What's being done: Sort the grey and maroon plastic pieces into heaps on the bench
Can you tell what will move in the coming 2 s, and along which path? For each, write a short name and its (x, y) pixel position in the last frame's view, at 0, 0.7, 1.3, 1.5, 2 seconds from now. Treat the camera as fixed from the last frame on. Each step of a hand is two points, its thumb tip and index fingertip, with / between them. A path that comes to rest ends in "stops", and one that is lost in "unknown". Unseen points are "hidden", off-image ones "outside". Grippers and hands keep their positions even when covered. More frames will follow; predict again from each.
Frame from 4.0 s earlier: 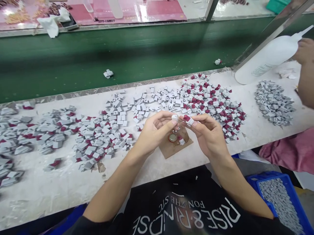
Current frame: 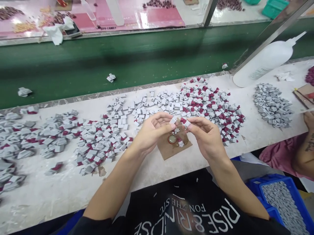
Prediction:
grey and maroon plastic piece: (185, 122) (186, 121) (178, 120) (152, 79) hidden
small grey plastic piece: (174, 121) (178, 120) (174, 118) (150, 79) hidden
left hand: (178, 125)/(171, 119) (186, 124)/(179, 120) (179, 121)/(176, 118) (156, 80)/(152, 79) (134, 67)/(127, 65)
right hand: (186, 124)/(187, 121) (186, 123)/(186, 120) (179, 119)/(177, 115) (199, 75)/(196, 69) (222, 92)/(217, 88)

